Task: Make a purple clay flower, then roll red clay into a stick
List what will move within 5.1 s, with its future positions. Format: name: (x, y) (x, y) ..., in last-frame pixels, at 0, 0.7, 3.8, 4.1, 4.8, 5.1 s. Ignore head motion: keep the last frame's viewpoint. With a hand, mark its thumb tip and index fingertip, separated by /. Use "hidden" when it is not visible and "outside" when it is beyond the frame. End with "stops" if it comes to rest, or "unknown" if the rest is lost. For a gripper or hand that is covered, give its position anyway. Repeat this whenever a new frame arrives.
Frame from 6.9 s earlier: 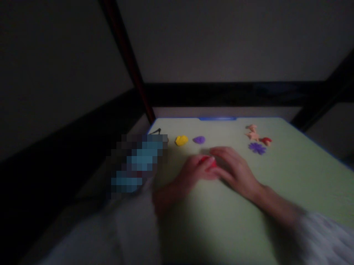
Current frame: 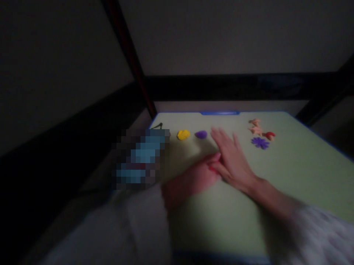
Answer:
red clay: hidden (215, 159) (217, 167) (215, 164) (217, 154) (218, 157)
right hand: (208, 163)/(209, 134) (223, 153)/(213, 142) (211, 166)/(216, 169) (213, 160)/(215, 169) (216, 164)/(213, 148) (216, 164)/(216, 158)

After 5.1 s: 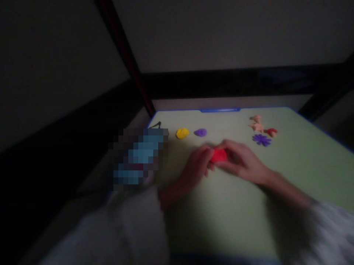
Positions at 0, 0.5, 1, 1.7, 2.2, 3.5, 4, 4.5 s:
red clay: (218, 155) (220, 154) (218, 153) (215, 156) (214, 150) (208, 154) (205, 161) (223, 167)
left hand: (214, 151)/(214, 159) (217, 151)/(215, 163) (211, 147)/(214, 159) (214, 150)/(214, 161) (217, 157)/(214, 150) (200, 138)/(206, 127) (195, 136)/(201, 124) (205, 145)/(214, 132)
right hand: (216, 163)/(216, 156) (218, 160)/(221, 161) (222, 157)/(218, 155) (220, 152)/(224, 162) (218, 151)/(218, 150) unknown

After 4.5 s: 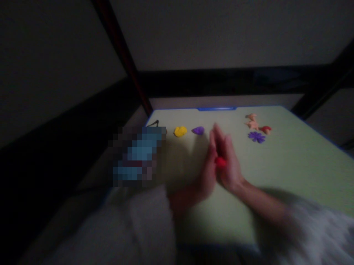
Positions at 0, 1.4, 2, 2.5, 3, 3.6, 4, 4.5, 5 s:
red clay: (220, 163) (216, 154) (214, 158) (213, 157) (216, 152) (218, 147) stops
left hand: (202, 142)/(211, 130) (224, 148)/(229, 143) (218, 146)/(220, 161) (217, 146)/(215, 160) (213, 139)/(223, 162) (217, 147)/(217, 158) (214, 151)/(213, 143) (214, 151)/(215, 145) (216, 149)/(216, 143)
right hand: (226, 137)/(214, 124) (229, 127)/(218, 129) (216, 144)/(216, 141) (215, 145)/(216, 145) (224, 139)/(222, 138) (218, 151)/(216, 137) (218, 150)/(216, 140) (217, 152)/(216, 141) (217, 154)/(214, 141)

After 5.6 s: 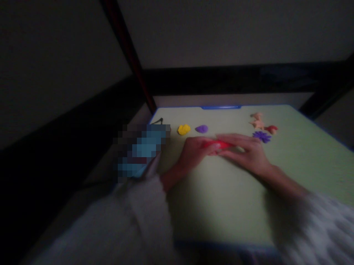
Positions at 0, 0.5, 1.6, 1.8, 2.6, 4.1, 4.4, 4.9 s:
left hand: (219, 145)/(218, 149) (220, 152)/(220, 156) (217, 145)/(218, 147) (221, 148)/(221, 151) (220, 150)/(221, 146) (216, 149)/(218, 148) (217, 146)/(217, 151) (218, 148)/(216, 143)
right hand: (220, 154)/(214, 143) (220, 155)/(214, 150) (220, 153)/(216, 145) (219, 153)/(216, 149) (220, 151)/(215, 147) (222, 151)/(215, 146) (221, 153)/(218, 140) (221, 149)/(217, 143)

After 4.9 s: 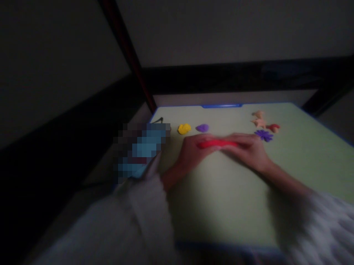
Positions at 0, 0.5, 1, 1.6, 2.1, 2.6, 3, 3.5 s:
red clay: (218, 143) (220, 144) (219, 145) (217, 148) (214, 149) (212, 149) (215, 160) (210, 155)
left hand: (219, 146)/(217, 141) (215, 142)/(216, 145) (214, 143)/(214, 149) (212, 149)/(214, 151) (231, 179)/(221, 152) (220, 147)/(214, 132) (191, 129)/(199, 129) (196, 129)/(203, 131)
right hand: (223, 148)/(218, 142) (221, 148)/(216, 144) (219, 151)/(217, 144) (221, 149)/(219, 148) (226, 171)/(216, 149) (218, 148)/(209, 134) (217, 180)/(212, 146) (206, 166)/(206, 139)

